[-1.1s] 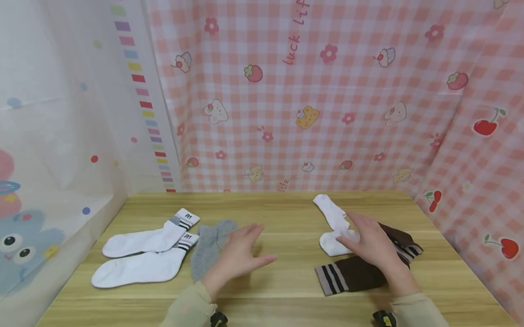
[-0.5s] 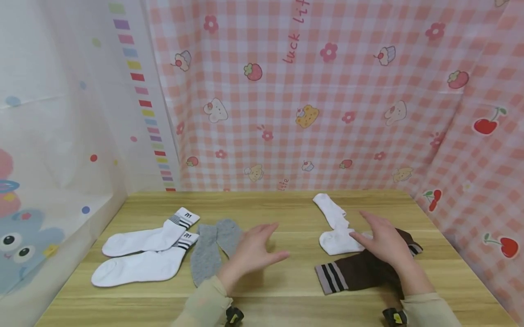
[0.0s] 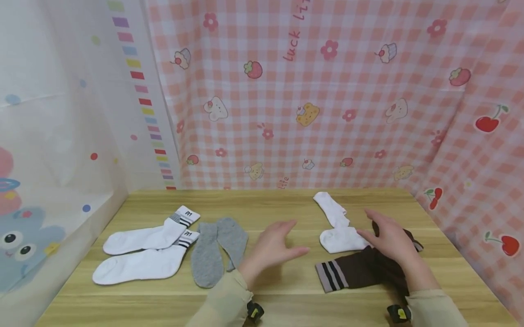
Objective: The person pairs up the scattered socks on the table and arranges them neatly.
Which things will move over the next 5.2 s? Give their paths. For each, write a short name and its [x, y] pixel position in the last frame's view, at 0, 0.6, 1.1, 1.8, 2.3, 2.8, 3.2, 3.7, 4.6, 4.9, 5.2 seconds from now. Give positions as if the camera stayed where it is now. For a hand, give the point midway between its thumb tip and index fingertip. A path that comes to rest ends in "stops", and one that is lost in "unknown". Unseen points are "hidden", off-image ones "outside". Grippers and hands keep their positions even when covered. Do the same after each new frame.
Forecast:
white ankle sock: [342, 240] [342, 240] [342, 240] [342, 240] [344, 240] [344, 240] [344, 241] [343, 241] [335, 231] [332, 230] [326, 227]
left hand: [298, 231] [305, 230] [313, 229] [321, 231] [322, 231] [323, 234] [321, 233] [321, 235] [309, 226] [305, 224] [298, 221]
right hand: [355, 219] [356, 222] [356, 225] [358, 228] [358, 232] [358, 233] [358, 234] [355, 231] [351, 220] [348, 218] [343, 215]

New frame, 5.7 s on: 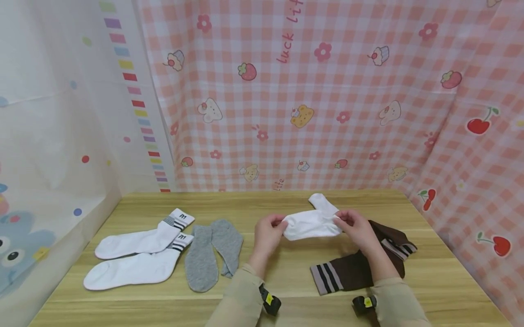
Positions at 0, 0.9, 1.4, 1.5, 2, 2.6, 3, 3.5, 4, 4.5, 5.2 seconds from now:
white ankle sock: [312, 225] [293, 222] [285, 219] [283, 218] [279, 216] [277, 215] [275, 215] [275, 216] [276, 219] [275, 219] [288, 221]
left hand: [285, 218] [267, 214] [261, 212] [259, 211] [255, 209] [252, 207] [251, 208] [251, 209] [250, 211] [249, 212] [248, 206]
right hand: [330, 215] [313, 215] [305, 212] [304, 212] [298, 209] [294, 207] [291, 208] [292, 210] [291, 211] [292, 213] [297, 209]

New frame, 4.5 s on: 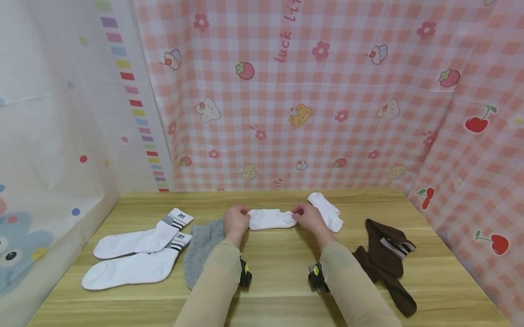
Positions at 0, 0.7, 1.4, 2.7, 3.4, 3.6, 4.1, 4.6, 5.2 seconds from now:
white ankle sock: [327, 211] [327, 211] [327, 211] [319, 208] [322, 218] [323, 220] [323, 229] [326, 234] [330, 234]
left hand: [248, 211] [247, 205] [257, 205] [277, 212] [284, 217] [285, 218] [291, 220] [297, 220] [303, 220]
right hand: [290, 212] [295, 208] [306, 204] [317, 218] [323, 227] [324, 230] [327, 236] [329, 233] [336, 220]

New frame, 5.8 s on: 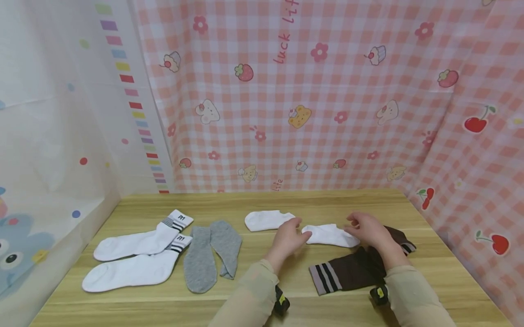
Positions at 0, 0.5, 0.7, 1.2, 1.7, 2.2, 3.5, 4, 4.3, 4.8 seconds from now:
white ankle sock: [330, 235] [330, 235] [330, 236] [330, 237] [328, 236] [326, 235] [316, 230] [307, 228] [303, 226] [294, 222]
left hand: [303, 223] [303, 224] [304, 224] [302, 225] [303, 227] [302, 228] [293, 220] [284, 217] [280, 216] [272, 213]
right hand: [341, 222] [345, 227] [344, 228] [345, 231] [341, 226] [337, 224] [330, 221] [323, 218] [319, 216] [312, 214]

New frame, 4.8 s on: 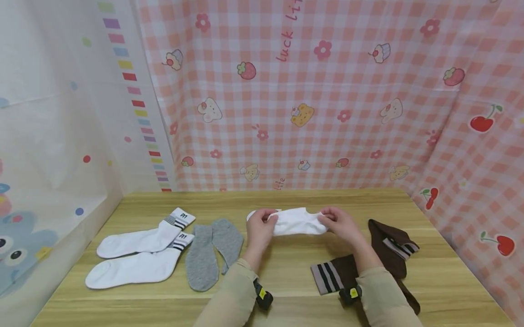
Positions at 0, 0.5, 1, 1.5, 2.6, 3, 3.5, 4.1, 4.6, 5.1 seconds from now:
white ankle sock: [296, 222] [289, 217] [283, 215] [279, 214] [276, 215] stops
left hand: [274, 212] [267, 206] [262, 204] [259, 203] [255, 206] [255, 207] [254, 209] stops
right hand: [314, 213] [307, 209] [301, 207] [297, 207] [293, 208] stops

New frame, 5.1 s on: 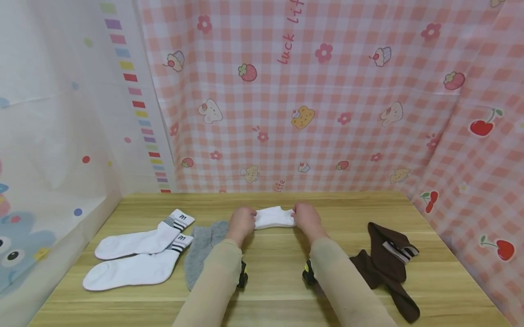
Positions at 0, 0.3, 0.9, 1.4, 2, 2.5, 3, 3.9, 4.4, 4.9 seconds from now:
left hand: [254, 214] [254, 214] [252, 212] [246, 209] [250, 209] [250, 208] [249, 208] [235, 204] [231, 205] [224, 211]
right hand: [291, 212] [291, 211] [291, 210] [292, 209] [293, 211] [292, 210] [292, 208] [280, 208] [268, 219] [262, 229]

